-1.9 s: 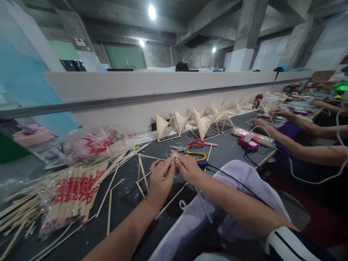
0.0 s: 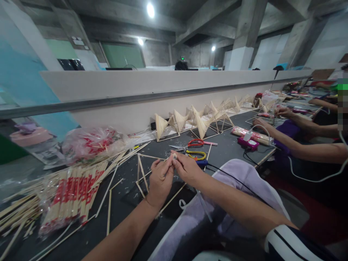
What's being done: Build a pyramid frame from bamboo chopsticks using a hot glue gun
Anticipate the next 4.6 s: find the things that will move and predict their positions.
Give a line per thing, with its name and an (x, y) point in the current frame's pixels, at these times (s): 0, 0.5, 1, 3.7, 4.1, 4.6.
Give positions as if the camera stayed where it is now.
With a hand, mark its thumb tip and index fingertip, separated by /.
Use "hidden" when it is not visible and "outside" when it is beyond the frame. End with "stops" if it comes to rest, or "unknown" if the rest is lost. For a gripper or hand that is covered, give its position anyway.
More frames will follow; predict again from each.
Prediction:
right hand: (174, 162)/(169, 153) (174, 162)/(170, 153) (174, 162)/(169, 157) (178, 161)/(173, 149) (199, 149)/(195, 149) unknown

